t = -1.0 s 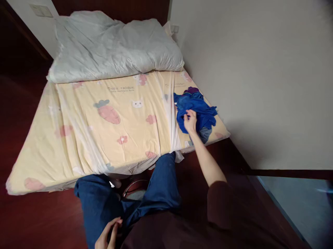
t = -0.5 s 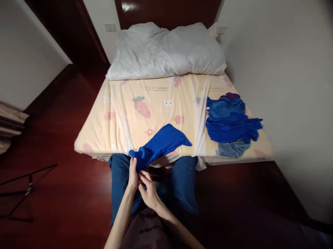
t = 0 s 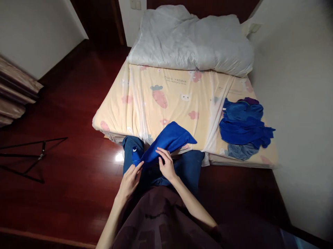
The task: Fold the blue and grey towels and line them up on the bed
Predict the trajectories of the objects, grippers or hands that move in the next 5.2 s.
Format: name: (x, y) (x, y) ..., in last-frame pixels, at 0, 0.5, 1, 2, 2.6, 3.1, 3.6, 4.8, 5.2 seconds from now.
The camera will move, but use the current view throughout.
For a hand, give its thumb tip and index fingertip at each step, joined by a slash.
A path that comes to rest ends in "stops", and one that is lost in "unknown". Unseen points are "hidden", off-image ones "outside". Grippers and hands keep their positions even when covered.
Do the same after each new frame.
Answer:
bright blue towel: (165, 141) (154, 161) (151, 164) (166, 139) (170, 136) (166, 150) (165, 110) (162, 120) (161, 120)
left hand: (140, 170)/(144, 161) (131, 184)/(135, 179) (115, 180)/(119, 175) (100, 118)/(96, 118) (96, 112)/(96, 113) (84, 133)/(87, 133) (105, 81)/(106, 80) (122, 128)/(124, 124) (147, 115)/(147, 109)
right hand: (161, 157)/(154, 151) (159, 159)/(154, 160) (186, 149)/(186, 149) (237, 143)/(232, 140) (244, 138)/(241, 135) (249, 154)/(244, 152) (239, 106)/(236, 103) (200, 139)/(199, 135) (163, 117)/(164, 112)

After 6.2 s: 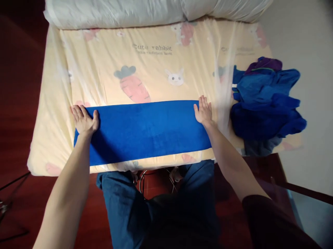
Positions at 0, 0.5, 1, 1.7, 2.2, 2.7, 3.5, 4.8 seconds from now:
bright blue towel: (145, 131) (145, 132) (144, 130) (147, 131) (147, 130) (146, 131) (146, 132) (151, 128)
left hand: (98, 111)/(80, 106) (141, 123)/(138, 110) (116, 137)/(109, 127) (88, 156)/(74, 148) (105, 124)/(93, 114) (106, 135)/(97, 124) (126, 187)/(109, 178) (149, 107)/(144, 103)
right hand: (196, 105)/(200, 97) (145, 124)/(146, 109) (165, 129)/(167, 117) (206, 135)/(210, 125) (187, 112)/(190, 103) (196, 119)/(203, 109) (157, 164)/(154, 162) (152, 156)/(149, 154)

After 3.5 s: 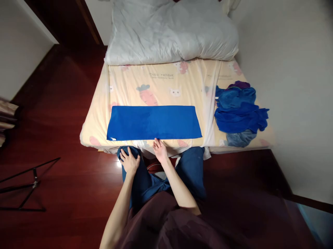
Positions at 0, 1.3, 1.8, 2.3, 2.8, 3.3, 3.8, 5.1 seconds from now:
bright blue towel: (154, 122) (157, 123) (157, 123) (156, 123) (155, 122) (161, 118) (171, 98) (166, 132)
left hand: (138, 155)/(128, 147) (157, 108)/(154, 106) (157, 105)/(155, 107) (158, 103)/(156, 105) (156, 102)/(155, 104) (156, 92)/(155, 96) (146, 62)/(140, 71) (128, 114)/(125, 112)
right hand: (160, 140)/(158, 139) (157, 137)/(155, 136) (157, 137)/(156, 136) (158, 139)/(156, 137) (158, 138)/(155, 138) (172, 133)/(168, 136) (226, 89)/(220, 102) (208, 103)/(213, 103)

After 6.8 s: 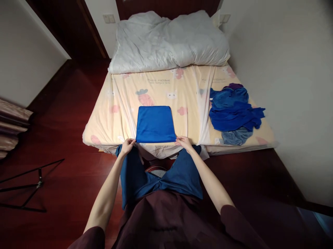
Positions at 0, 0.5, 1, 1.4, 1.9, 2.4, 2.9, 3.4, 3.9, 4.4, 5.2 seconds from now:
bright blue towel: (156, 124) (156, 124) (157, 124) (157, 123) (157, 123) (156, 119) stops
left hand: (136, 140)/(135, 142) (140, 122)/(138, 126) (143, 108)/(141, 109) (143, 104)/(141, 106) (144, 107)/(142, 106) (146, 103)/(144, 101) (148, 106)/(144, 103) (148, 115)/(146, 111) (149, 130)/(147, 123) (141, 138)/(141, 132) (139, 134)/(141, 133)
right hand: (175, 139)/(176, 138) (169, 120)/(172, 120) (168, 105)/(170, 107) (170, 104)/(171, 107) (167, 105)/(170, 106) (165, 101)/(164, 100) (162, 107)/(165, 103) (163, 114)/(164, 109) (163, 127)/(165, 120) (176, 130)/(174, 126) (178, 136)/(172, 131)

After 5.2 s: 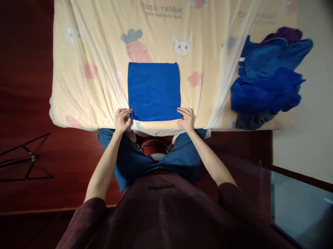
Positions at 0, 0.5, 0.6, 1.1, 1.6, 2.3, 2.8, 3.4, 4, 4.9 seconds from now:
bright blue towel: (154, 91) (155, 91) (155, 93) (155, 92) (155, 92) (155, 91) (156, 92) (156, 92) (156, 99) (156, 99)
left hand: (132, 116)/(134, 113) (129, 109)/(129, 110) (128, 109)/(129, 111) (129, 109)/(129, 109) (130, 110)/(130, 111) (135, 114)/(134, 104) (135, 113)/(134, 104) (131, 113)/(134, 105) (129, 110)/(129, 108) (130, 111)/(129, 109)
right hand: (183, 119)/(176, 111) (183, 110)/(181, 110) (183, 110)/(181, 111) (181, 109)/(180, 110) (181, 109)/(181, 109) (179, 112)/(175, 106) (178, 116)/(176, 105) (182, 114)/(177, 106) (180, 110)/(179, 109) (179, 109)/(179, 108)

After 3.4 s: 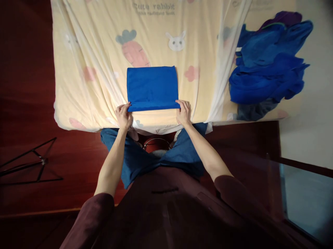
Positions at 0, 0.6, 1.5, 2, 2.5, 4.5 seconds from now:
bright blue towel: (152, 89) (153, 96) (153, 96) (153, 96) (153, 96) (153, 102)

